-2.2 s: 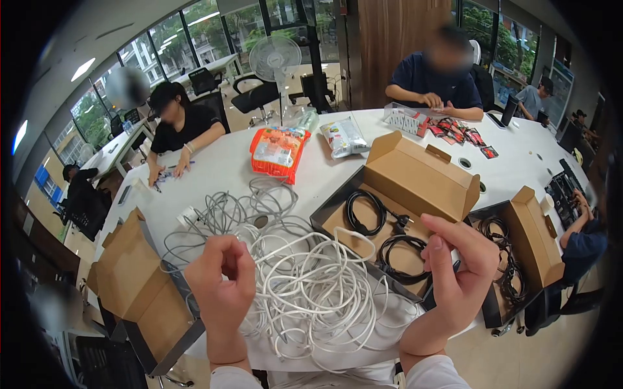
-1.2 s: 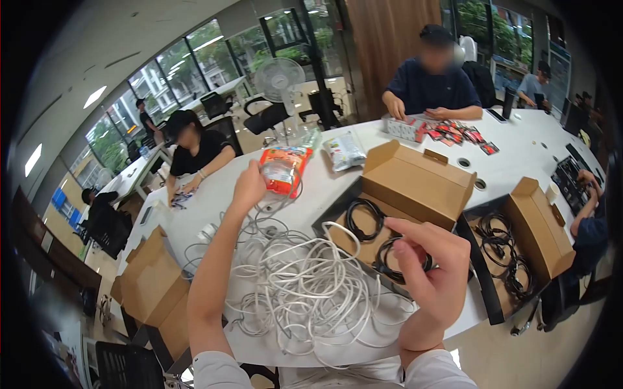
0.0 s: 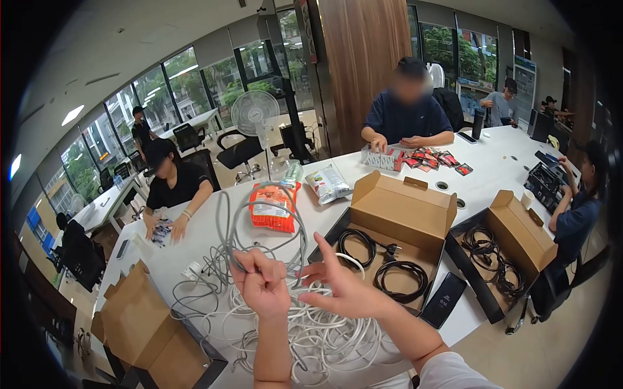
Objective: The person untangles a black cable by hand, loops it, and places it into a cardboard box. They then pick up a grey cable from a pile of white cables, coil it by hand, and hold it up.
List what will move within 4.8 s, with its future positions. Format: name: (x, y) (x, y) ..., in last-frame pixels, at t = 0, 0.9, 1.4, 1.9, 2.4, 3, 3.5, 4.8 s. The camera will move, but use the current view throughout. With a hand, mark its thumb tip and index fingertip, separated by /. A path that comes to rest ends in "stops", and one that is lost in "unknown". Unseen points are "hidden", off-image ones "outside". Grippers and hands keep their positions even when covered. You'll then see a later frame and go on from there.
thick grey network cable: (263, 226) (226, 243) (274, 232) (322, 247) (331, 244) (330, 251) (305, 245) (355, 220)
left hand: (265, 274)/(250, 270) (214, 280)/(211, 288) (279, 283)/(281, 280) (326, 287)/(316, 273) (319, 296)/(321, 270) (289, 285)/(305, 268) (276, 282)/(266, 279) (197, 263)/(180, 240)
right hand: (305, 299)/(318, 238) (328, 310)/(316, 304) (350, 288)/(339, 278) (343, 290)/(337, 281) (325, 293)/(313, 271) (329, 297)/(325, 283) (322, 300)/(319, 275) (457, 198)/(453, 193)

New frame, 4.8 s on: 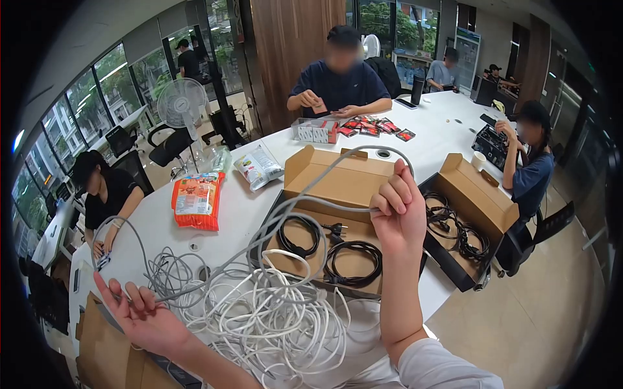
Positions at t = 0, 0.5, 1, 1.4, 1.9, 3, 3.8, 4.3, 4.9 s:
thick grey network cable: (277, 216) (301, 217) (286, 220) (288, 208) (260, 247) (266, 303) (228, 301) (240, 283) (227, 294)
left hand: (120, 297)/(99, 272) (185, 275)/(184, 235) (242, 276)/(226, 234) (214, 270)/(179, 230) (154, 286)/(138, 253) (115, 306)/(104, 297) (117, 305)/(103, 290) (113, 305)/(103, 291) (110, 309)/(101, 301)
right hand: (408, 169)/(403, 163) (424, 173)/(411, 169) (430, 179)/(418, 173) (456, 193)/(442, 184) (441, 189)/(435, 163) (405, 175)/(391, 154) (322, 246)/(319, 233) (310, 256)/(305, 251) (303, 266)/(303, 263)

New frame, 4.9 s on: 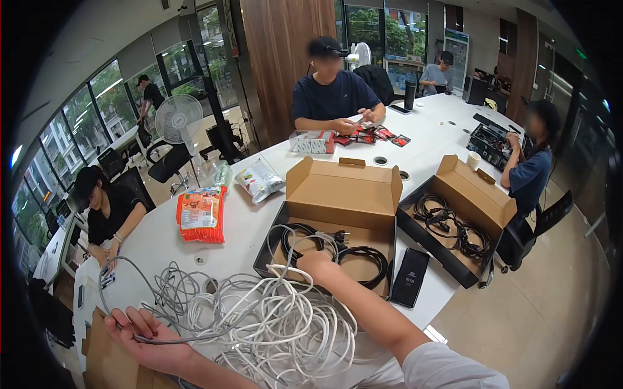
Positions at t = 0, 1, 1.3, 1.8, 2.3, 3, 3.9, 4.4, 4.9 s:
thick grey network cable: (238, 301) (243, 308) (233, 312) (311, 196) (303, 208) (281, 230) (309, 287) (271, 259) (252, 258)
left hand: (123, 321)/(113, 313) (122, 327)/(113, 322) (119, 335)/(105, 326) (178, 297)/(141, 270) (258, 275)/(253, 249) (278, 311)/(261, 256) (282, 278)/(279, 263) (211, 259)/(226, 262) (202, 259)/(212, 248)
right hand: (309, 273)/(309, 271) (306, 274)/(308, 272) (295, 222)/(295, 229) (338, 192)/(314, 195) (340, 223)/(304, 217) (291, 254)/(282, 231) (332, 224)/(307, 248) (273, 291)/(271, 272) (266, 277)/(273, 271)

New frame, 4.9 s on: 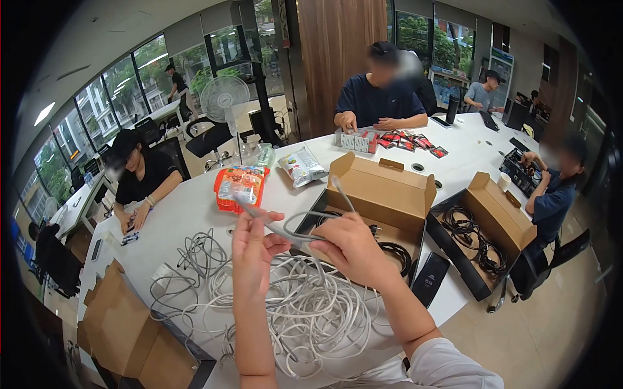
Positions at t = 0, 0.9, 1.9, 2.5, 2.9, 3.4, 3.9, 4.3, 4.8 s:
thick grey network cable: (304, 226) (302, 215) (261, 206) (307, 214) (323, 225) (321, 222) (310, 231) (316, 226) (307, 239)
left hand: (257, 219)/(266, 212) (253, 222)/(270, 242) (199, 222)/(208, 226) (252, 222)/(262, 233) (251, 220)/(273, 240) (268, 227)/(285, 245) (277, 248)/(286, 260) (285, 266)/(287, 252) (286, 274)/(282, 258)
right hand: (314, 244)/(321, 240) (361, 193)/(332, 193) (391, 185)/(387, 175) (345, 215)/(325, 201) (349, 223)/(333, 228) (345, 214)/(331, 220) (340, 244)/(322, 230) (339, 263)/(324, 242) (328, 287)/(321, 271)

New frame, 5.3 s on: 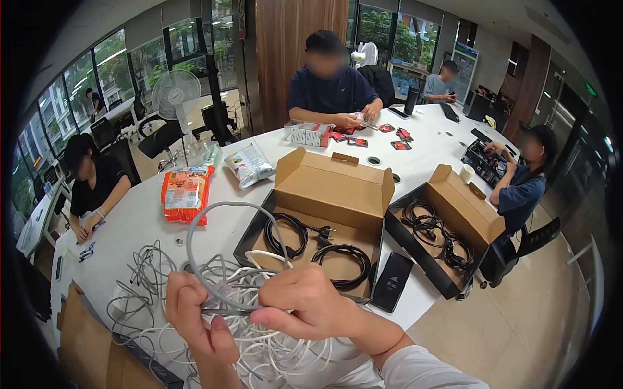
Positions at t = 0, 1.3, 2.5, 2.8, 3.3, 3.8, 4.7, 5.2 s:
thick grey network cable: (237, 267) (242, 304) (199, 285) (245, 285) (289, 251) (296, 252) (157, 255) (136, 276)
left hand: (221, 318)/(208, 295) (226, 297)/(222, 291) (119, 328)/(131, 321) (219, 349)/(209, 335) (315, 312)/(290, 301) (307, 309)/(300, 296) (138, 326)/(169, 332) (128, 345)/(157, 342)
right hand: (251, 318)/(285, 312) (270, 317)/(304, 314) (298, 249)/(248, 258) (324, 233)/(256, 237) (336, 217)/(305, 194) (324, 224)/(305, 194) (226, 308)/(207, 287) (209, 321)/(191, 327)

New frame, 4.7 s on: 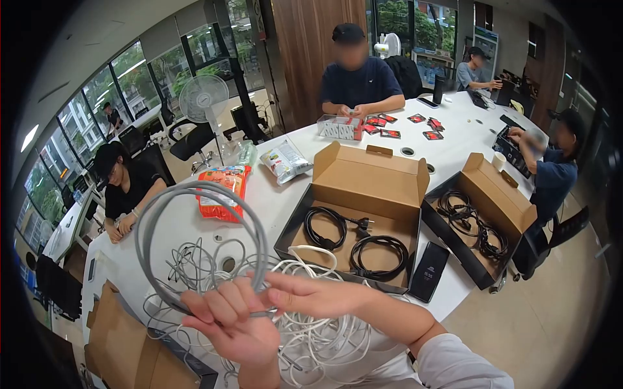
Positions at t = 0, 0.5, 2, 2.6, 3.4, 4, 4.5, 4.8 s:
thick grey network cable: (202, 248) (179, 269) (300, 258) (315, 263) (254, 235) (285, 233) (286, 240) (298, 245)
left hand: (182, 315)/(213, 321) (170, 335)/(200, 330) (235, 264)/(259, 294) (243, 271)/(263, 299) (184, 272)/(206, 288) (212, 261)/(239, 276) (226, 253)/(241, 280) (240, 246)/(254, 274)
right hand: (271, 297)/(250, 278) (251, 311)/(232, 318) (329, 214)/(308, 215) (336, 216)/(330, 235) (307, 225)/(292, 216) (301, 230)/(289, 239) (313, 222)/(301, 230) (309, 226)/(310, 189)

